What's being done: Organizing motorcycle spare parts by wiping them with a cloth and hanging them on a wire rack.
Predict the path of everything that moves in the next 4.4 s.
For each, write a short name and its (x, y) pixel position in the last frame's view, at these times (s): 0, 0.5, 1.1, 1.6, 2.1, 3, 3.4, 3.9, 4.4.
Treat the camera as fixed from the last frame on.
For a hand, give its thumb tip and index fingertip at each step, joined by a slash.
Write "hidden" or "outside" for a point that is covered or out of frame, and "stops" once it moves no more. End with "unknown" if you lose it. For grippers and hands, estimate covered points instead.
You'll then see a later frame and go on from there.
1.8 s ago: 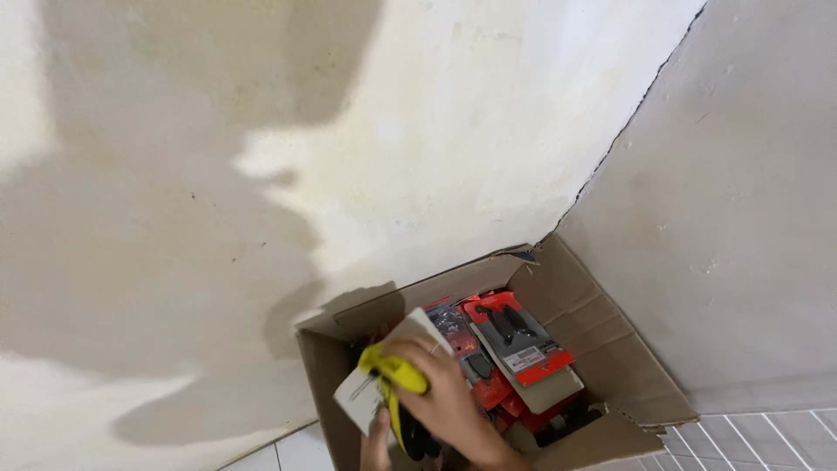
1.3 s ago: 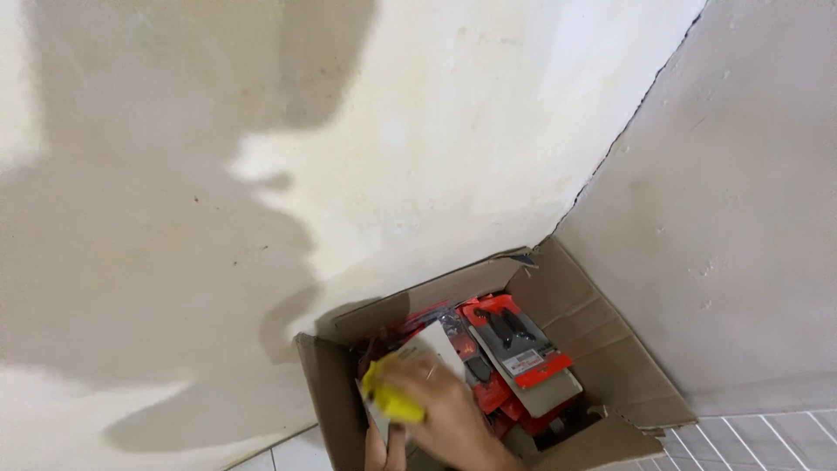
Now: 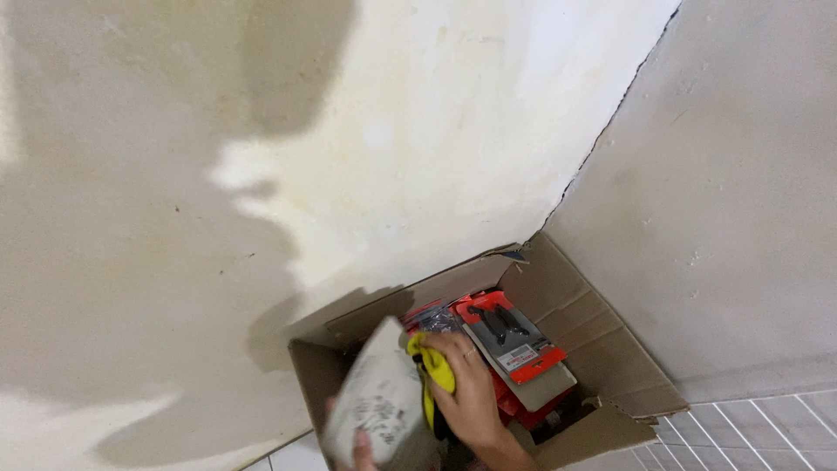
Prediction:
yellow cloth: (433, 368) (417, 391) (390, 421) (406, 389) (420, 366) (440, 352) (418, 391) (382, 410) (384, 409)
red Federal Parts brake pad pack: (379, 406) (392, 397) (407, 387) hidden hidden (407, 399) (385, 396) (411, 381) (416, 381)
right hand: (434, 376)/(427, 342) (416, 407)/(416, 373) (398, 414)/(383, 389) (397, 409)/(387, 398) (401, 397)/(390, 386) (420, 382)/(406, 365) (411, 403)/(406, 380) (378, 422)/(374, 385) (396, 402)/(390, 370)

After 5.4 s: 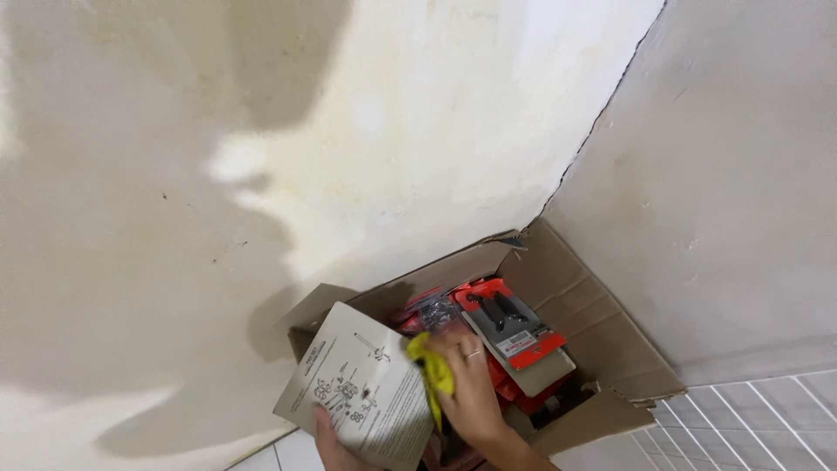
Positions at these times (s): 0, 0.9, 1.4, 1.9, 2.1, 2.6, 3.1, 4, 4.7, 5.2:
yellow cloth: (433, 370) (470, 415) (423, 417) (378, 419) (392, 377) (378, 400) (380, 430) (424, 440) (437, 390) (438, 381)
red Federal Parts brake pad pack: (360, 392) (382, 364) (376, 370) (371, 375) (358, 389) (383, 380) (371, 384) (357, 389) hidden hidden
left hand: (314, 407)/(332, 378) (351, 371)/(365, 350) unknown
right hand: (421, 380)/(422, 360) (466, 430)/(469, 412) unknown

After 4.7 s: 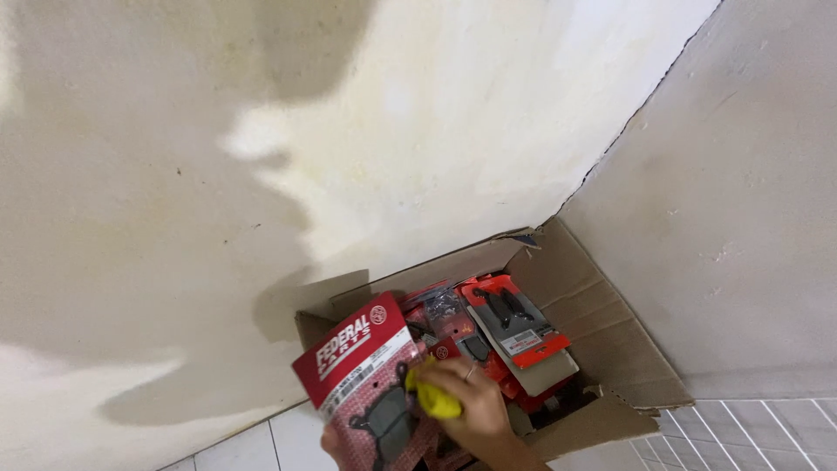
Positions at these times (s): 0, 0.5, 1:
yellow cloth: (433, 394) (435, 385) (448, 379)
right hand: (431, 405)/(420, 377) (425, 397)/(417, 368) (440, 388)/(438, 360)

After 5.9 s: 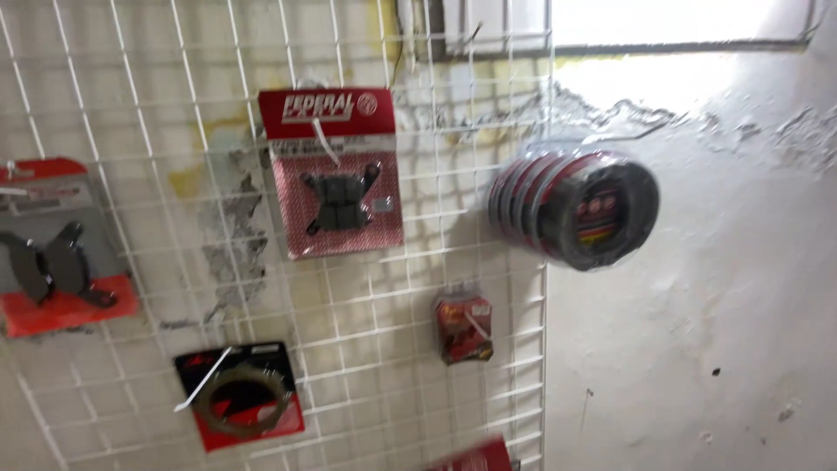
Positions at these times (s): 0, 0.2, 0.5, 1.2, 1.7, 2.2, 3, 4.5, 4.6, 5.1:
red Federal Parts brake pad pack: hidden (401, 386) (373, 142) (376, 128) (375, 159) (372, 153) hidden hidden hidden hidden

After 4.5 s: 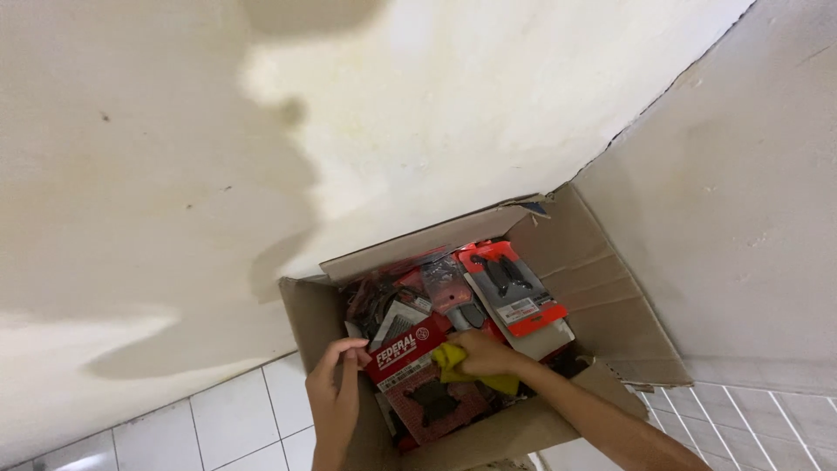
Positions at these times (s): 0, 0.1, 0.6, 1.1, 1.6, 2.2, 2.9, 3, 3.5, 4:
yellow cloth: (471, 368) (473, 368) (490, 348) (477, 340) (456, 365) (456, 349) (464, 356) (464, 370) (450, 398) (389, 420)
red Federal Parts brake pad pack: (425, 379) (424, 381) (410, 355) (395, 360) (397, 363) (404, 359) (400, 359) (396, 366) (386, 350) (389, 348)
left hand: (352, 349)/(364, 342) (351, 349)/(356, 337) (356, 375)/(372, 361) (370, 371)/(366, 356) (363, 368)/(373, 355) (364, 372)/(373, 357) (361, 371)/(375, 363) (363, 372)/(376, 357) (353, 373)/(359, 351) (349, 380)/(371, 356)
right hand: (453, 375)/(439, 357) (458, 371)/(445, 355) (478, 346)/(463, 316) (463, 351)/(465, 324) (455, 383)/(447, 346) (457, 367)/(456, 333) (465, 370)/(454, 343) (462, 385)/(453, 350) (437, 408)/(448, 385) (378, 432)/(382, 403)

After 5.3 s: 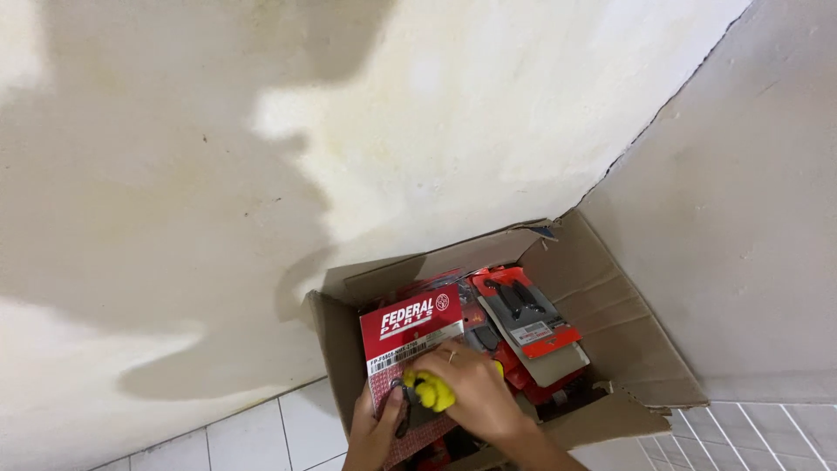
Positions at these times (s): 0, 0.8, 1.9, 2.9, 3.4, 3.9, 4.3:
yellow cloth: (433, 389) (430, 376) (419, 359) (455, 364) (434, 396) (448, 383) (449, 389)
red Federal Parts brake pad pack: (418, 373) (422, 373) (424, 369) (381, 372) (377, 360) (365, 352) (361, 347)
left hand: (398, 389)/(396, 372) (406, 399)/(386, 357) (398, 404)/(376, 361) (370, 391)/(337, 356) (362, 379)/(331, 349) (353, 374)/(320, 353) (349, 376)/(317, 355)
right hand: (439, 388)/(419, 364) (414, 359)/(421, 333) (413, 342)/(423, 318) (452, 350)/(446, 318) (437, 394)/(426, 362) (444, 388)/(436, 357) (426, 392)/(433, 371)

